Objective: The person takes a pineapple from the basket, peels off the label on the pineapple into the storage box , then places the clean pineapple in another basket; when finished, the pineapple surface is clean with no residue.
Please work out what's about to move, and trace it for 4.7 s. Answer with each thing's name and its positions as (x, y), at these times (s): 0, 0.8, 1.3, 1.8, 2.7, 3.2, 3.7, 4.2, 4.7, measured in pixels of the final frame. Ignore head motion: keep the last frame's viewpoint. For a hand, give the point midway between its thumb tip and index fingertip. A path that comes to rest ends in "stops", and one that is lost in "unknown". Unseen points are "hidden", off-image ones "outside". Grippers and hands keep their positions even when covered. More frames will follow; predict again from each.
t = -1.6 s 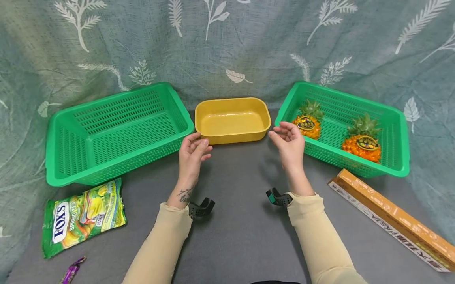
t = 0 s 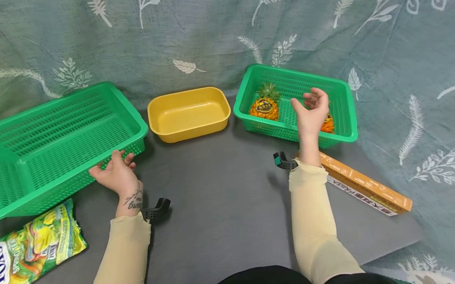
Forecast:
small orange pineapple: (328, 123) (319, 119) (316, 117) (313, 118) (295, 90) (214, 123) (180, 171) (181, 189) (191, 184)
black and yellow oval label: hidden hidden hidden hidden hidden (235, 117) (201, 162) (196, 180) (204, 175)
left hand: (106, 155) (106, 155) (105, 155) (104, 155) (104, 154) (98, 153) stops

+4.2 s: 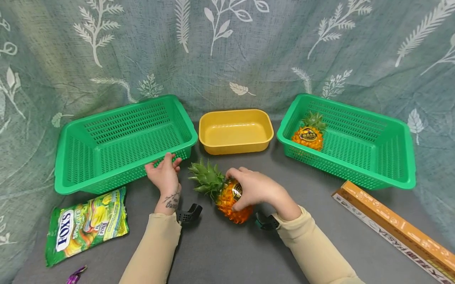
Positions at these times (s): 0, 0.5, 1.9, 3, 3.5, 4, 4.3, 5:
small orange pineapple: (228, 196) (237, 194) (241, 192) (237, 171) stops
black and yellow oval label: (237, 191) (246, 189) (251, 184) (247, 162) stops
left hand: (158, 153) (159, 153) (202, 186) (199, 167) stops
right hand: (221, 192) (230, 190) (244, 185) (245, 162) (244, 148) (238, 154) (239, 154) (241, 159)

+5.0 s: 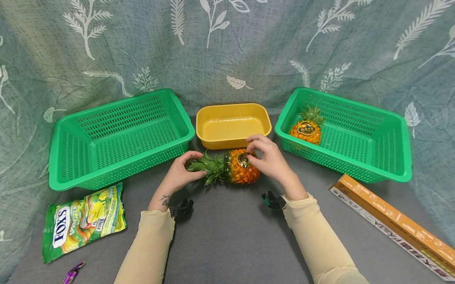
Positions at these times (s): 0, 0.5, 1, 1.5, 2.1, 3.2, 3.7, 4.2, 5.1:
black and yellow oval label: (245, 159) (246, 152) (252, 109) (251, 137) stops
left hand: (197, 163) (197, 163) (196, 164) (196, 164) (198, 165) (198, 166) (199, 167) (198, 168) (244, 159)
right hand: (239, 155) (243, 155) (245, 114) (249, 117) (260, 110) (277, 143) (284, 140) stops

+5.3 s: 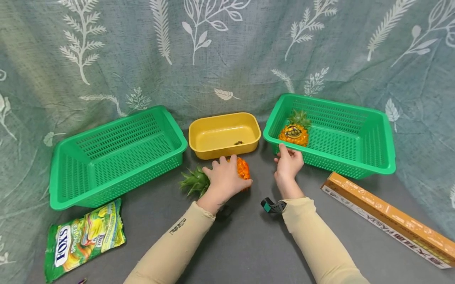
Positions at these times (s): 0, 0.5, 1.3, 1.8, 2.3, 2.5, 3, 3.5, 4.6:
small orange pineapple: (229, 176) (229, 189) (220, 195) (221, 194) (221, 194) (221, 194) (218, 196) (216, 197) (151, 132)
left hand: (234, 168) (232, 192) (211, 188) (213, 193) (214, 192) (214, 193) (210, 196) (207, 195) (153, 130)

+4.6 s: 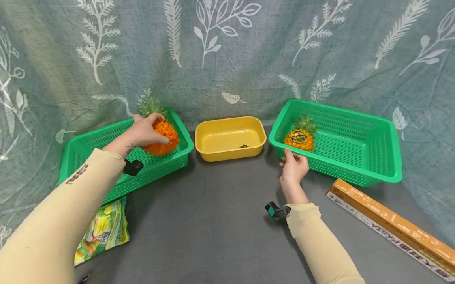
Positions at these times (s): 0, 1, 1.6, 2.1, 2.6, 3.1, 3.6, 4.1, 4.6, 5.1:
small orange pineapple: (159, 133) (159, 149) stops
left hand: (161, 130) (159, 123) (171, 164) (157, 168) (146, 167) stops
right hand: (278, 150) (278, 150) (278, 151) (278, 151) (278, 151) (278, 150) (252, 152) (283, 112) (297, 108) (287, 129)

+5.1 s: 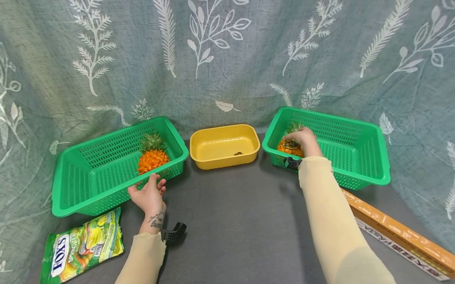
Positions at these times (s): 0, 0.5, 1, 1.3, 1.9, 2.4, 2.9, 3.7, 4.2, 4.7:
small yellow-orange pineapple: (291, 145) (290, 145) (290, 144) (291, 143) (290, 143) (290, 142) (291, 130) (248, 137) (233, 176) (230, 206)
right hand: (280, 135) (280, 138) (281, 139) (278, 137) (280, 138) (282, 135) (281, 124) (240, 133) (229, 175) (225, 205)

